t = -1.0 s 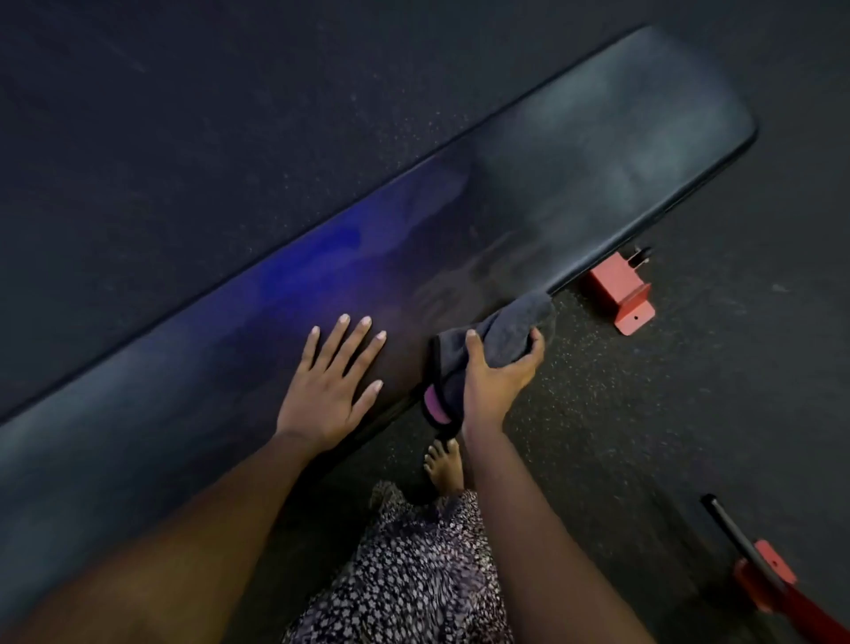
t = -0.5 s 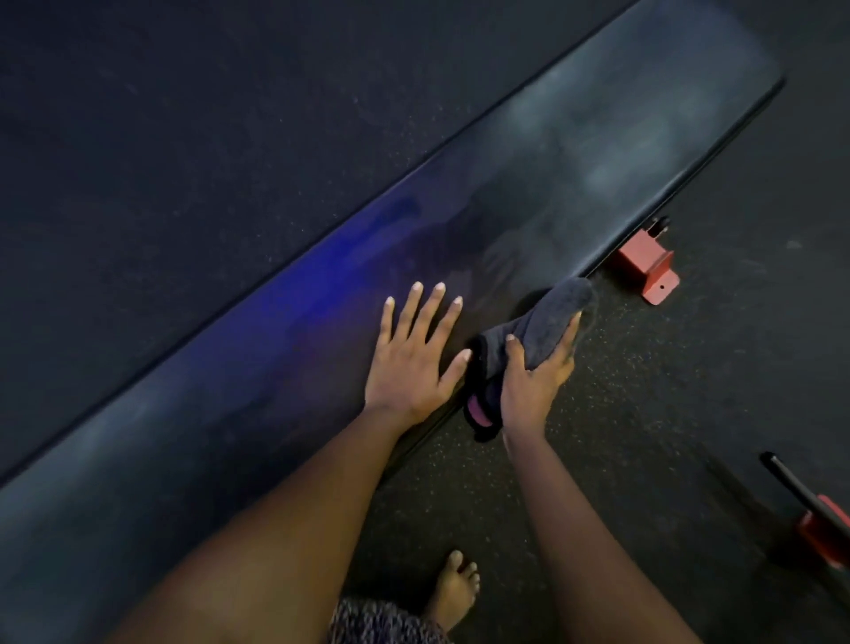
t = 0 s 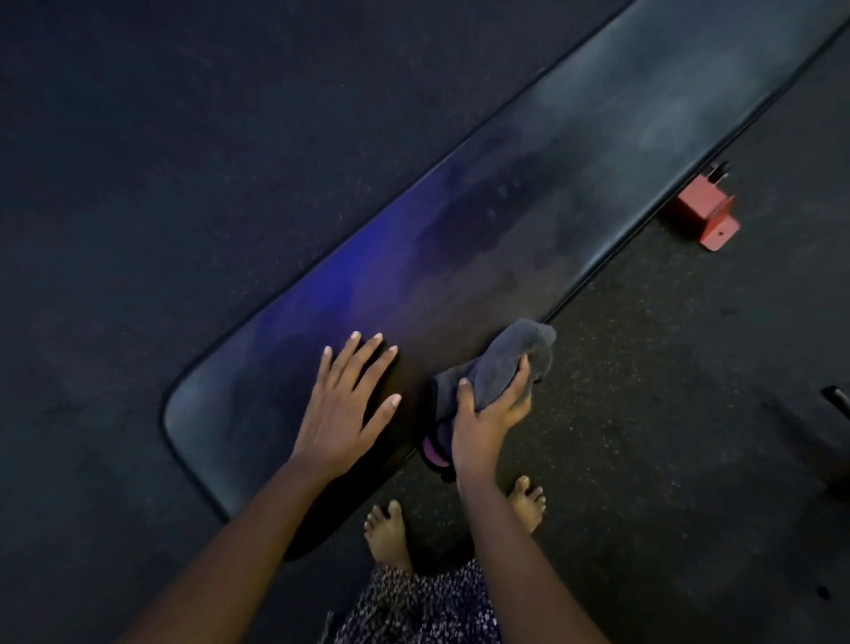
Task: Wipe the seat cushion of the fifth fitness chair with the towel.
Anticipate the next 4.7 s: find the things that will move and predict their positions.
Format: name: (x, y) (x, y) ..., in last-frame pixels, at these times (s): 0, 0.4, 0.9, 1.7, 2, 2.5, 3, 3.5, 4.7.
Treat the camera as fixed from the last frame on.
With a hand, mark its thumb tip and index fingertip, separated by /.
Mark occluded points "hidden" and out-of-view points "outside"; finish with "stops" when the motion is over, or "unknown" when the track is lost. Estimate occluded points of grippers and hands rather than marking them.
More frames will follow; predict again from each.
gray towel with purple underside: (486, 381) (374, 481) (365, 498) outside (244, 530) (149, 444) (173, 402) (281, 284) (456, 129)
left hand: (390, 396)/(382, 349) (313, 443)/(308, 397) (306, 446)/(304, 398) (147, 528)/(198, 506) (139, 606)/(174, 580) (175, 521)/(213, 499) (168, 469)/(159, 470) (242, 370)/(216, 342) (497, 190)/(457, 173)
right hand: (451, 385)/(511, 358) (327, 494)/(391, 464) (345, 496)/(404, 463) outside (244, 590)/(224, 601) (150, 478)/(121, 490) (146, 429)/(121, 414) (261, 298)/(248, 270) (443, 142)/(409, 121)

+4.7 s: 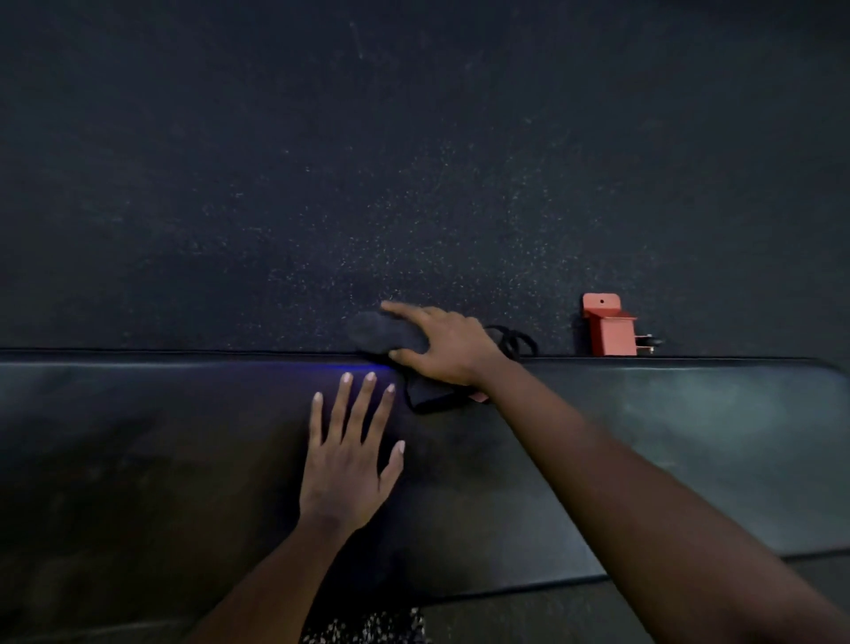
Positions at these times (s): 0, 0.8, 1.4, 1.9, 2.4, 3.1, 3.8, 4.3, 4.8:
gray towel with purple underside: (418, 348) (621, 356) (791, 357) (819, 356) outside outside outside outside outside
left hand: (397, 441)/(383, 386) (589, 417)/(569, 380) (778, 438)/(764, 398) (770, 438)/(770, 395) (764, 437)/(765, 393) (784, 445)/(777, 409) outside outside outside
right hand: (392, 352)/(387, 301) (609, 352)/(594, 317) (788, 354)/(774, 324) (824, 359)/(820, 327) outside outside outside outside outside

